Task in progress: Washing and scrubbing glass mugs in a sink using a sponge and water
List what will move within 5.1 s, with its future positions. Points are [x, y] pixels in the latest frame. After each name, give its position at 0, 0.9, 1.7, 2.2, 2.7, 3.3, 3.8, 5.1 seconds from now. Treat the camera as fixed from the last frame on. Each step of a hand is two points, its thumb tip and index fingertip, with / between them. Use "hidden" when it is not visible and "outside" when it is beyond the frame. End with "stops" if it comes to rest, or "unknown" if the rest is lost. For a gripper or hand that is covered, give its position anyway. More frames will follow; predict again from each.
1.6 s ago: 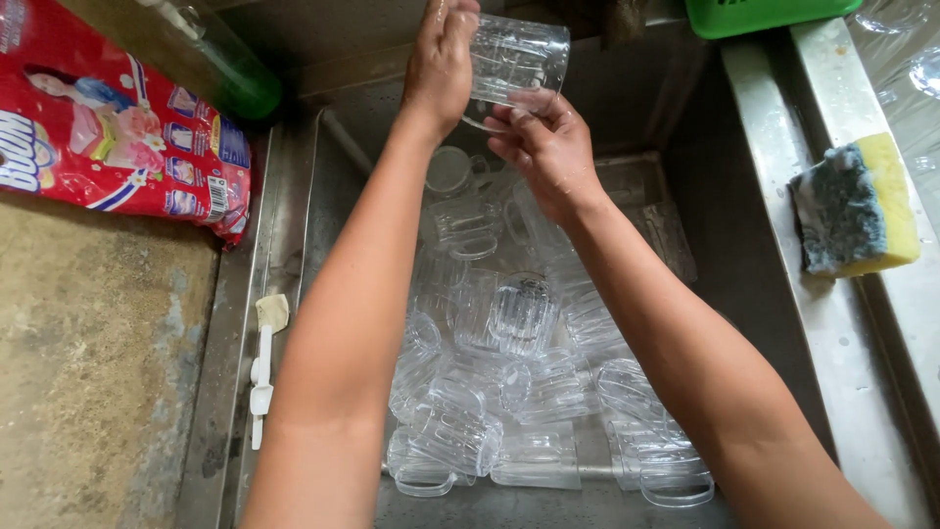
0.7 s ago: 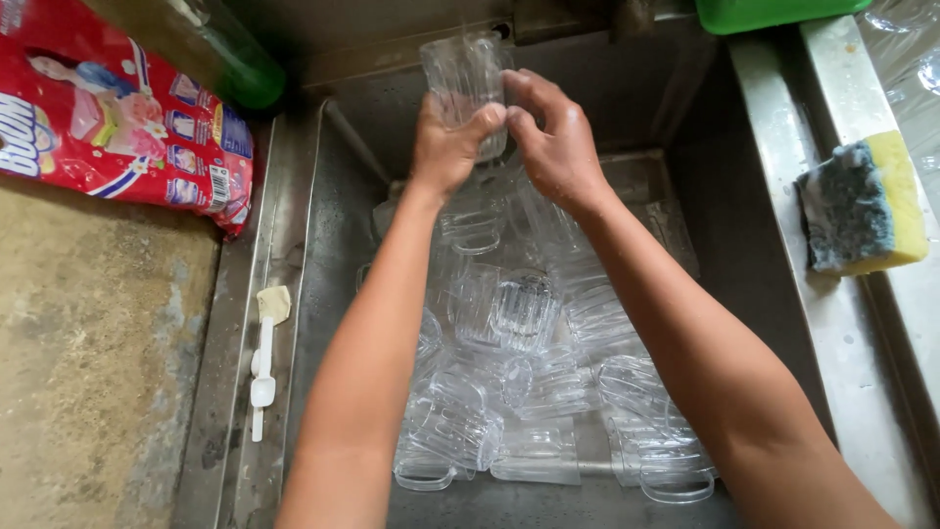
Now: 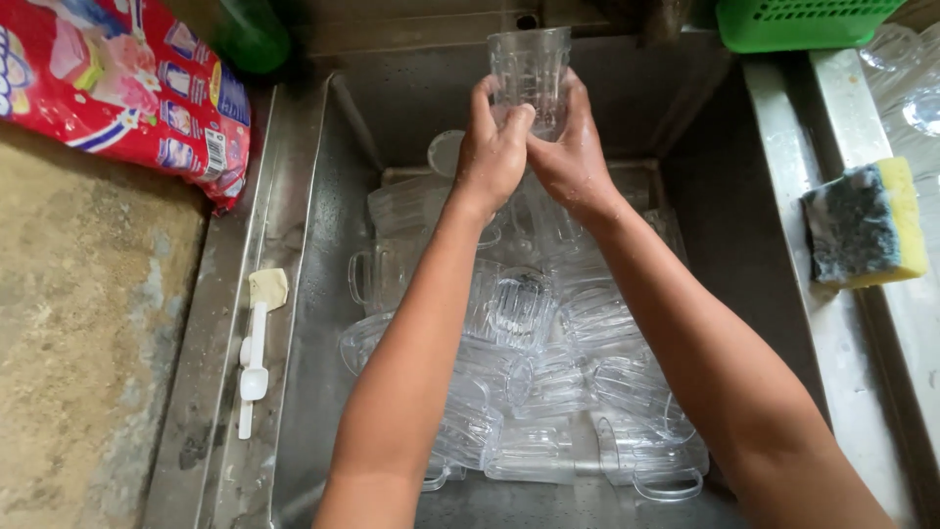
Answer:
clear ribbed glass mug: [529, 81] [531, 68] [509, 64] [483, 55] [496, 57] [517, 54] [492, 54] [504, 60]
left hand: [523, 107]/[500, 82] [492, 85]/[467, 77] [464, 58]/[462, 52] [511, 71]/[473, 58] [505, 68]/[515, 57] [462, 50]/[481, 56] [496, 67]/[465, 30] [438, 58]/[459, 52]
right hand: [506, 121]/[537, 67] [540, 103]/[536, 72] [547, 88]/[512, 79] [531, 96]/[496, 93] [556, 76]/[475, 119] [518, 74]/[529, 62] [527, 62]/[509, 69] [509, 78]/[529, 62]

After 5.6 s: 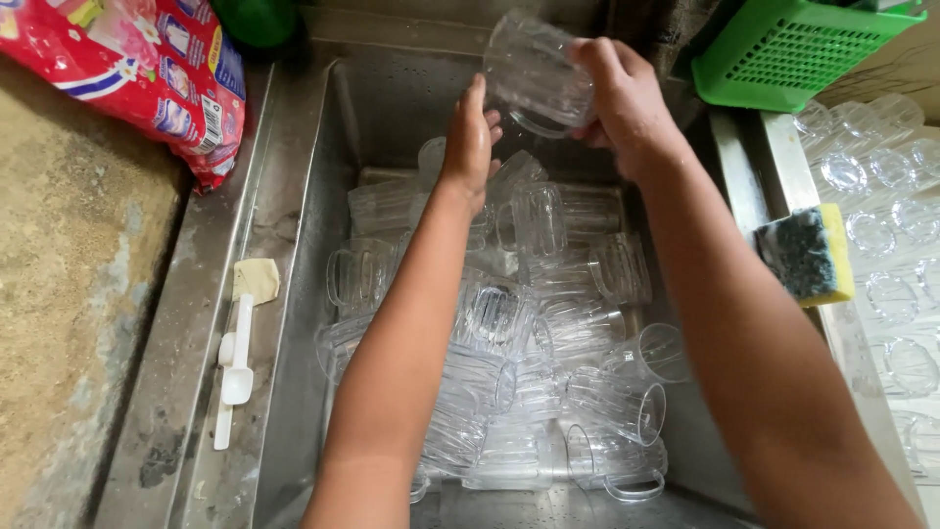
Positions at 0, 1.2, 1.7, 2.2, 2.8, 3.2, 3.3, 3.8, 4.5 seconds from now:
clear ribbed glass mug: [540, 73] [519, 77] [552, 76] [532, 74] [540, 83] [513, 89] [508, 88] [528, 86] [561, 120]
left hand: [475, 79]/[489, 86] [544, 84]/[544, 77] [509, 76]/[517, 75] [517, 72]/[529, 74] [495, 57]/[499, 69] [529, 82]/[481, 76] [534, 85]/[472, 62] [542, 79]/[507, 57] [480, 104]/[517, 117]
right hand: [577, 53]/[566, 63] [576, 116]/[564, 110] [560, 106]/[566, 86] [590, 95]/[514, 113] [586, 87]/[529, 97] [587, 103]/[551, 112] [578, 110]/[536, 100] [575, 106]/[509, 131] [572, 109]/[588, 62]

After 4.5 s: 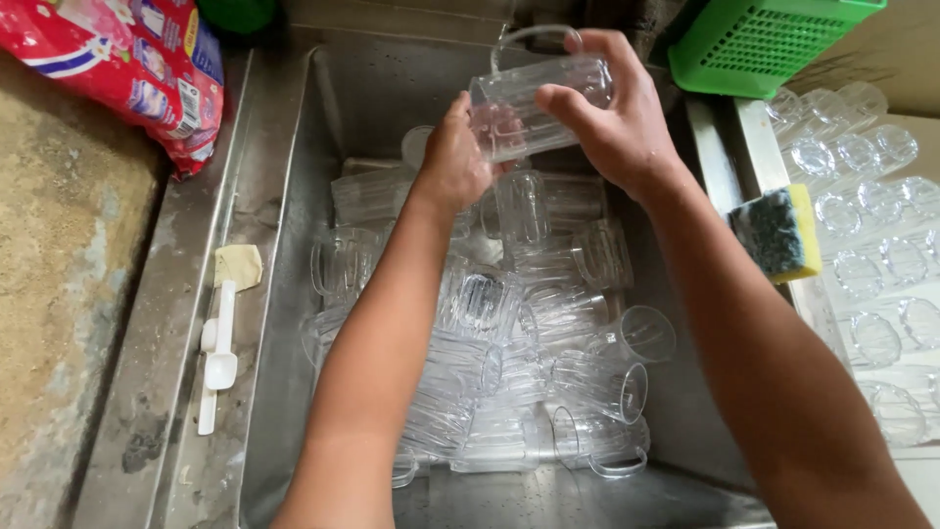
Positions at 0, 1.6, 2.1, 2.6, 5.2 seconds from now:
clear ribbed glass mug: [539, 107] [629, 242] [878, 306] outside hidden
left hand: [461, 93]/[497, 106] [464, 261]/[444, 285] [464, 282]/[457, 262] [467, 295]/[455, 288] [466, 293]/[451, 283]
right hand: [548, 94]/[563, 48] [615, 259]/[644, 199] unknown

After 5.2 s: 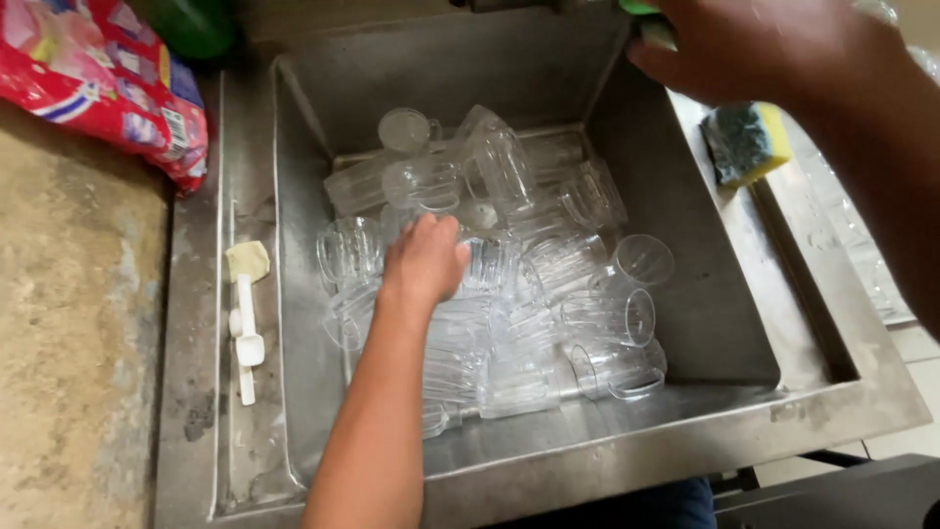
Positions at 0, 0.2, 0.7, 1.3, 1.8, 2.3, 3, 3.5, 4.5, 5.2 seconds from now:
yellow and green sponge: [745, 143] [737, 135] [634, 152] [615, 183] [633, 167] [582, 152] [526, 178] [544, 157] [539, 188] [552, 178]
clear ribbed glass mug: [449, 379] [449, 379] [449, 379] [449, 379] [519, 204] [560, 201] [510, 158] [522, 181] [507, 165] [534, 168]
left hand: [463, 247]/[449, 242] [445, 241]/[429, 233] [496, 318]/[471, 305] [425, 403]/[447, 334] [559, 235]/[480, 177] [531, 165]/[504, 205] [486, 148]/[480, 193] [515, 156]/[498, 220] [492, 159]/[499, 143] [527, 165]/[535, 163]
right hand: [643, 48]/[657, 20] [720, 148]/[768, 78] [646, 174]/[656, 159] [627, 207]/[621, 166] [639, 187]/[630, 114] [576, 158]/[562, 130] [517, 225]/[503, 183] [533, 207]/[530, 156] [540, 249]/[523, 197] [557, 236]/[541, 179]

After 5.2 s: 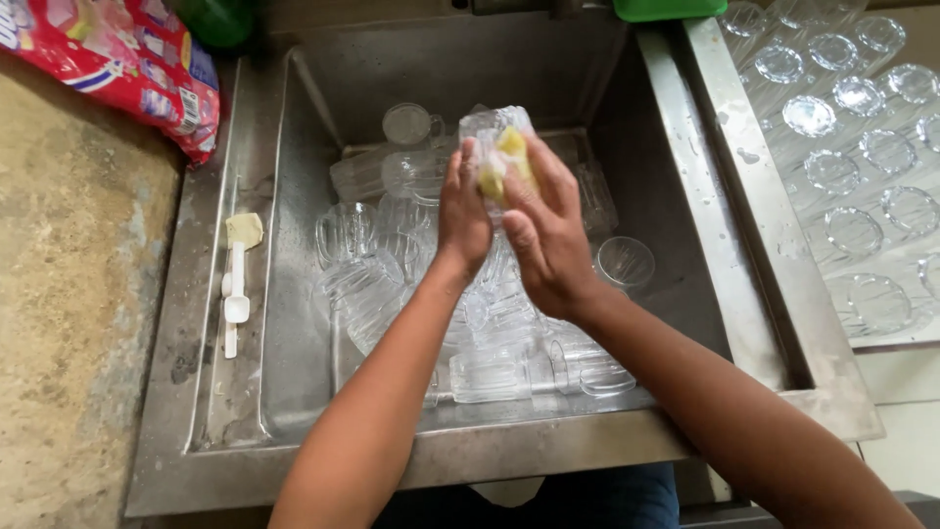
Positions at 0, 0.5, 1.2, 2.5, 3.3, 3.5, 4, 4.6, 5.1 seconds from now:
yellow and green sponge: [507, 162] [538, 119] [521, 131] [572, 131] [510, 146] [473, 170] [515, 132] [515, 145] [516, 156]
clear ribbed glass mug: [492, 151] [498, 163] [490, 156] [527, 162] [477, 173] [457, 153] [482, 177] [494, 186] [472, 173]
left hand: [481, 147]/[504, 151] [464, 143]/[476, 148] [497, 137]/[502, 131] [487, 158]/[493, 134] [428, 115]/[448, 122] [414, 127]/[434, 132] [437, 114]/[451, 140] [445, 131]/[467, 133] [419, 117]/[453, 131]
right hand: [507, 215]/[499, 162] [539, 151]/[529, 117] [523, 171]/[524, 118] [520, 175]/[523, 129] [510, 194]/[507, 139] [472, 217]/[456, 171] [524, 164]/[522, 113] [530, 166]/[488, 186] [518, 183]/[506, 140]

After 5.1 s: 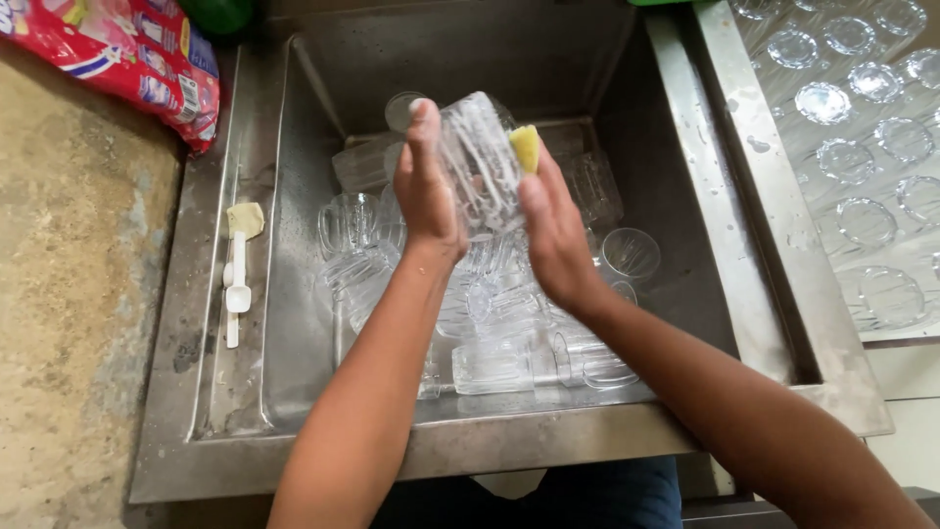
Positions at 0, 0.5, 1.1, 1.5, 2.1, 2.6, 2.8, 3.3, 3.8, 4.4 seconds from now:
yellow and green sponge: [524, 148] [540, 134] [524, 117] [533, 98] [538, 121] [527, 156] [513, 169] [510, 167] [517, 164] [522, 137]
clear ribbed glass mug: [479, 166] [503, 187] [485, 165] [492, 169] [501, 196] [475, 184] [442, 165] [458, 190] [471, 203] [468, 180]
left hand: [425, 109]/[459, 123] [454, 112]/[478, 120] [469, 121]/[493, 114] [500, 139]/[507, 138] [541, 189]/[509, 148] [516, 173]/[474, 113] [439, 135]/[426, 112] [489, 151]/[478, 148] [513, 169]/[486, 161] [480, 137]/[477, 147]
right hand: [527, 177]/[514, 132] [544, 158]/[505, 139] [531, 157]/[525, 109] [537, 137]/[540, 84] [540, 142]/[525, 122] [529, 186]/[507, 135] [511, 205]/[500, 156] [520, 208]/[486, 189] [527, 199]/[510, 195] [539, 170]/[514, 143]

